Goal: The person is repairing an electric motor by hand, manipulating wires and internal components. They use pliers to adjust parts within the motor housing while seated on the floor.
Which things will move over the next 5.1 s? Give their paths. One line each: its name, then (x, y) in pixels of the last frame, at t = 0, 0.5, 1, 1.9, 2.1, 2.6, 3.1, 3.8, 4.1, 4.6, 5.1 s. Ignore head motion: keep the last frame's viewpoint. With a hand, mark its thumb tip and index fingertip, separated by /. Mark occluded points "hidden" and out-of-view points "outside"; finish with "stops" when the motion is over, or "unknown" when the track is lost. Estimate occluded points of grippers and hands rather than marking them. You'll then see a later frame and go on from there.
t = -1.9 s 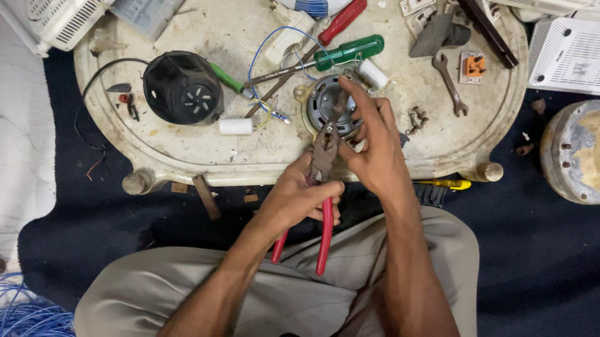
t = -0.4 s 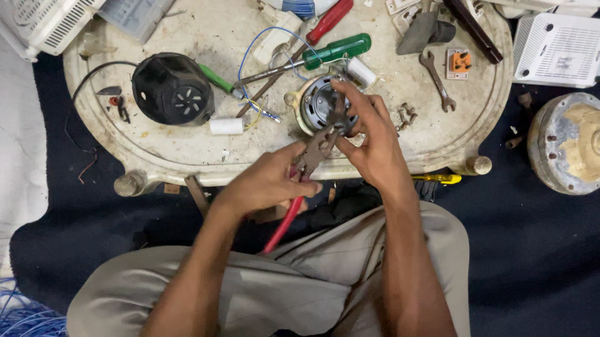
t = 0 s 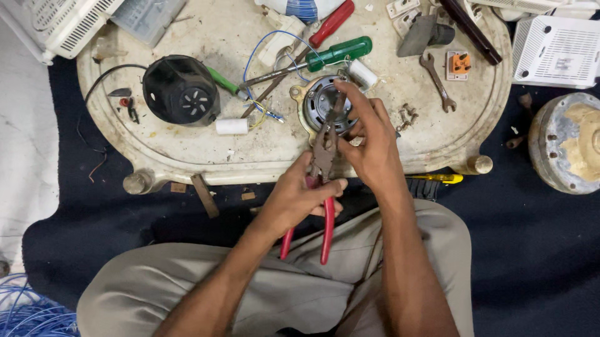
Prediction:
red-handled pliers: (317, 183) (329, 187) (330, 187) (318, 186) (316, 186) (304, 184) (296, 181) (333, 186) (337, 183) (324, 185) (308, 184)
left hand: (342, 184)/(331, 161) (351, 181)/(341, 165) (348, 178)/(349, 182) (339, 175)/(341, 183) (339, 178)/(336, 186) (328, 182)/(325, 189) (320, 180)/(312, 188) (345, 172)/(351, 184) (348, 165)/(357, 181) (343, 171)/(345, 189) (330, 175)/(326, 192)

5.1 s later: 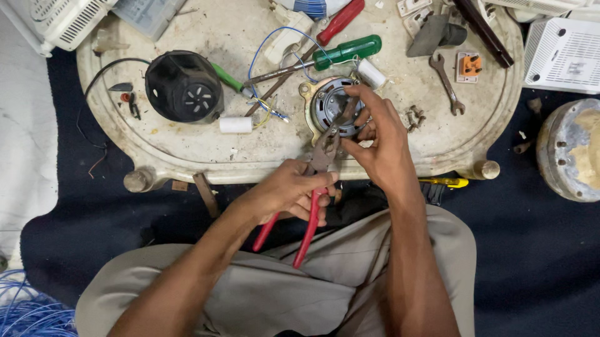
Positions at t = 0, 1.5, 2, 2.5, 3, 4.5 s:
red-handled pliers: (312, 184) (336, 185) (341, 182) (333, 181) (327, 185) (315, 190)
left hand: (335, 176)/(330, 192) (350, 168)/(358, 183) (347, 160)/(360, 174) (342, 154)/(349, 180) (343, 160)/(346, 189) (336, 175)/(339, 182)

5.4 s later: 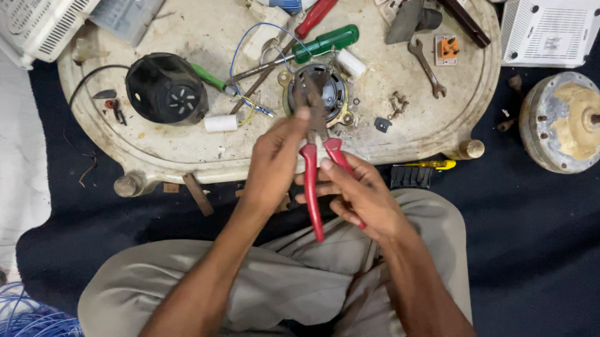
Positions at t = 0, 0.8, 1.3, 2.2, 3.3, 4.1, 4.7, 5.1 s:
red-handled pliers: (319, 145) (370, 119) (340, 132) (321, 148) (305, 153) (308, 147) (320, 153) (317, 156)
round metal electric motor with wires: (316, 94) (305, 109) (300, 107) (283, 92) stops
left hand: (300, 121)/(309, 132) (288, 118)/(281, 113) (291, 111)/(286, 93) (272, 100)/(267, 86) (276, 101)/(269, 91) stops
right hand: (331, 165)/(315, 163) (369, 139)/(356, 131) (351, 154)/(330, 148) (336, 163)/(319, 165) (302, 169)/(285, 185) (315, 169)/(278, 177) (331, 171)/(301, 192) (315, 167)/(304, 192)

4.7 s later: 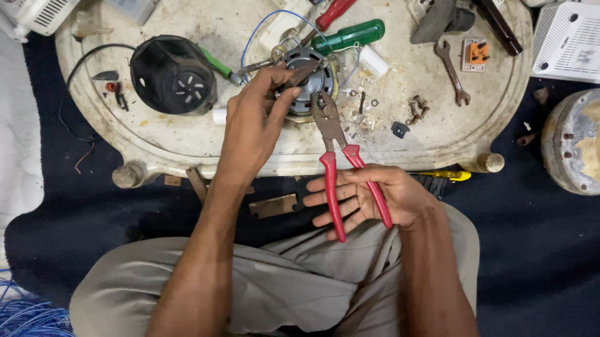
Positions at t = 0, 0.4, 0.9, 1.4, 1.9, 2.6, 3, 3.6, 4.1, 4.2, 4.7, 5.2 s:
red-handled pliers: (337, 150) (332, 152) (314, 152) (303, 157) (322, 154) (319, 158) (321, 157) (316, 158) (310, 159) (308, 160) (306, 157) (299, 155)
right hand: (349, 170)/(313, 189) (330, 164)/(315, 189) (306, 159)/(283, 182) (296, 163)/(265, 173) (321, 173)/(290, 185) (313, 171)/(306, 195) (318, 168)/(295, 192) (299, 165)/(299, 193) (293, 160)/(284, 191) (293, 161)/(281, 189) (293, 167)/(272, 173) (289, 163)/(261, 163)

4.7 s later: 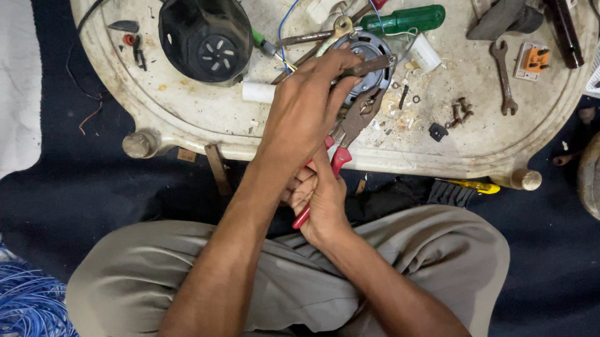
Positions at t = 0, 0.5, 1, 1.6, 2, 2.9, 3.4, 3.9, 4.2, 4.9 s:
red-handled pliers: (336, 145) (331, 142) (356, 151) (359, 152) (363, 151) (348, 151) (339, 146) (326, 148) (348, 150) (364, 148)
left hand: (354, 78)/(351, 60) (351, 75)/(351, 56) (349, 70)/(345, 45) (350, 68)/(344, 49) (352, 71)/(346, 53) (356, 81)/(350, 61) (356, 83)/(351, 63) (350, 75)/(351, 54) (350, 74)/(348, 53) (348, 73)/(347, 51)
right hand: (321, 154)/(296, 158) (321, 150)/(287, 146) (350, 175)/(310, 166) (357, 172)/(323, 183) (361, 166)/(335, 188) (337, 148)/(314, 181) (330, 139)/(300, 162) (306, 158)/(281, 157) (336, 170)/(297, 169) (360, 160)/(329, 183)

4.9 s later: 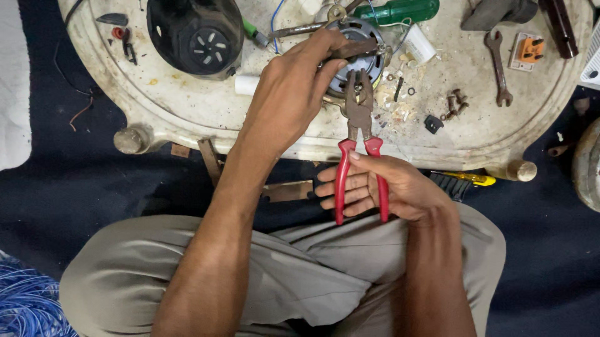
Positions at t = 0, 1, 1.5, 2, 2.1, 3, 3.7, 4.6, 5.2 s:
red-handled pliers: (360, 140) (354, 145) (350, 147) (348, 149) (349, 150) (339, 146) (330, 142) (330, 140) (364, 155)
left hand: (343, 63)/(341, 40) (348, 62)/(345, 43) (345, 63)/(341, 42) (350, 70)/(347, 47) (355, 72)/(346, 49) (360, 66)/(348, 53) (358, 65)/(344, 53) (344, 68)/(348, 45) (348, 65)/(349, 41)
right hand: (355, 153)/(325, 177) (350, 157)/(318, 173) (345, 156)/(319, 173) (338, 144)/(333, 183) (339, 146)/(329, 183) (330, 140)/(309, 171) (321, 140)/(286, 151) (311, 149)/(290, 146) (362, 172)/(324, 190)

